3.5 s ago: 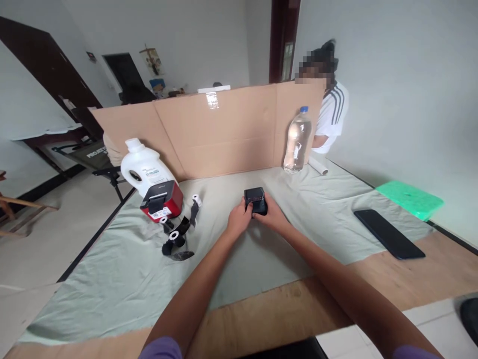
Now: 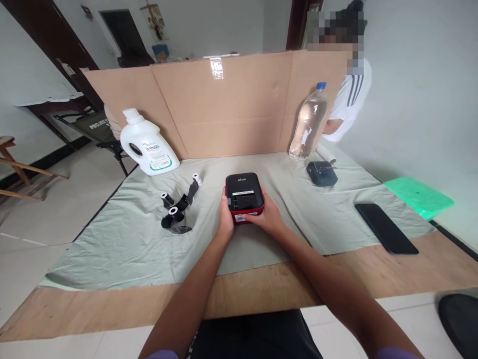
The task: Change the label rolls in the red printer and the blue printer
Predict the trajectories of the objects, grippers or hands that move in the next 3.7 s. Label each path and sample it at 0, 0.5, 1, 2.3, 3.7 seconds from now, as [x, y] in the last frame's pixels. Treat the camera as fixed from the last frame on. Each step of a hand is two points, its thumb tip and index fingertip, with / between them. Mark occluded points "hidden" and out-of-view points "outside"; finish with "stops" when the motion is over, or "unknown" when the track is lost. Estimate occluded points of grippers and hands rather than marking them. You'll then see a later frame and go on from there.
label roll with long matte black tail: hidden hidden hidden [241, 181] [199, 183]
left hand: [224, 194]/[229, 184] [231, 197]/[230, 185] [230, 198]/[229, 184] [230, 198]/[230, 184] [214, 193]/[222, 188]
right hand: [243, 217]/[255, 185] [246, 217]/[257, 185] [247, 215]/[260, 184] [259, 197]/[256, 184] [193, 175]/[198, 178]

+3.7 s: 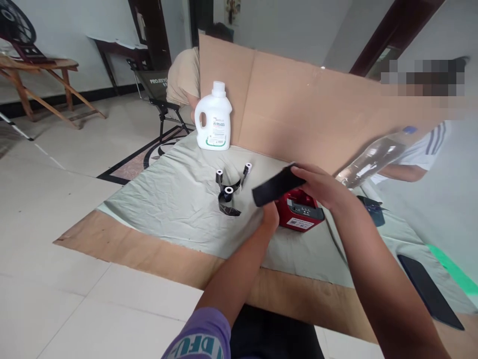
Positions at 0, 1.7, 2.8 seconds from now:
red label printer with black lid: [300, 209] hidden [310, 205]
label roll with long matte black tail: [288, 177] [195, 188] [195, 188]
black label roll with white core: [220, 177] [316, 185] [306, 210]
right hand: [290, 168]/[285, 172] [323, 184]/[319, 182] [323, 181]/[319, 186]

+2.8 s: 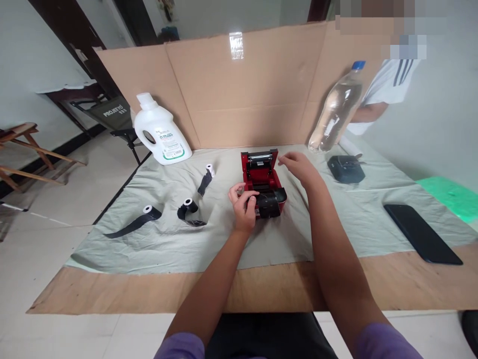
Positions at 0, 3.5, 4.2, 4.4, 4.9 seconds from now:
small dark blue label printer: [346, 170] [300, 181] [250, 190] stops
red label printer with black lid: [263, 189] [173, 165] stops
left hand: [252, 195]/[259, 195] [261, 242]/[270, 222] [254, 235]/[255, 238] [237, 207]/[243, 199] [237, 203]/[241, 187]
right hand: [274, 158]/[275, 164] [295, 190]/[310, 180] [240, 203]/[267, 180] [244, 207]/[262, 175] [246, 210]/[261, 175]

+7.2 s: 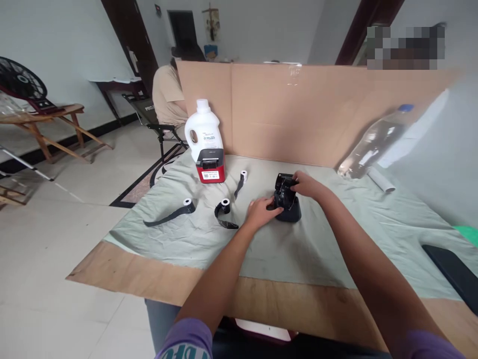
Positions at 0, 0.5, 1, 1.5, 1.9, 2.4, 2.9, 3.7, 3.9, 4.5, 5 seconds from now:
black label roll with curled glossy tail: [226, 206] [226, 206] [226, 206] [250, 197] [287, 183] [275, 194] [275, 191] [275, 198] [277, 200] [278, 200] [289, 192]
black label roll with crinkled glossy tail: [285, 185] [249, 196] [211, 207] stops
left hand: [283, 208]/[276, 200] [282, 208]/[275, 198] [281, 208]/[275, 197] [276, 207]/[275, 200] [259, 194]/[261, 193] [267, 196]/[262, 198] [271, 197]/[264, 204] [274, 197]/[269, 195] [275, 197]/[268, 202] [280, 199]/[267, 206] [287, 208]/[273, 193]
right hand: [292, 189]/[290, 181] [196, 201]/[199, 197] [219, 204]/[222, 207] [254, 200]/[252, 193] [299, 190]/[297, 177] [281, 199]/[278, 185] [280, 192]/[281, 183] [279, 203]/[274, 195] [279, 205]/[273, 200] [278, 204]/[272, 200] [292, 195]/[288, 191]

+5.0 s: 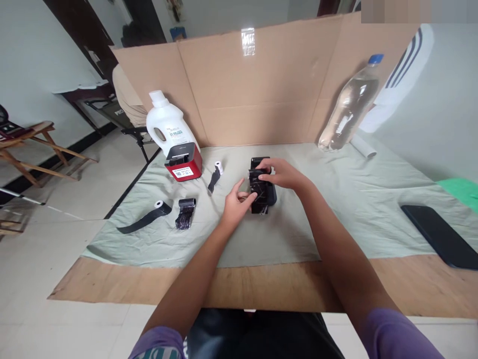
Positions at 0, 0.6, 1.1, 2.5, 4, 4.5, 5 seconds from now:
small dark blue label printer: [265, 191] [262, 190] [263, 191] [262, 191] [351, 166] stops
left hand: [256, 193]/[245, 180] [263, 201]/[251, 183] [262, 201]/[252, 185] [252, 188]/[251, 183] [306, 152]/[297, 150] [163, 157]/[165, 157] [172, 156]/[175, 148]
right hand: [260, 179]/[257, 176] [264, 181]/[261, 177] [264, 181]/[260, 178] [262, 182]/[267, 185] [418, 143]/[387, 144] [202, 158]/[205, 152] unknown

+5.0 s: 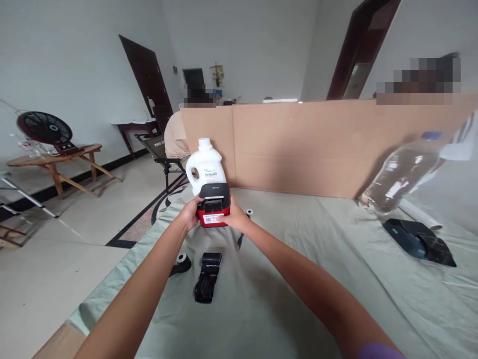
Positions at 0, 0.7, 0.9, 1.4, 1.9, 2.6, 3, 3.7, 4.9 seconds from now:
red label printer with black lid: [214, 205] [330, 259] [318, 256] [316, 259] [315, 258] [317, 260] [317, 258] [316, 259] [322, 257]
black label roll with white core: hidden hidden hidden hidden hidden hidden hidden [322, 267] [251, 263]
left hand: [206, 199]/[209, 190] [317, 264]/[313, 234] [307, 264]/[295, 232] [302, 263]/[293, 232] [298, 262]/[294, 234] [300, 265]/[289, 230] [298, 256]/[295, 236] [299, 258]/[297, 238] [301, 257]/[302, 241]

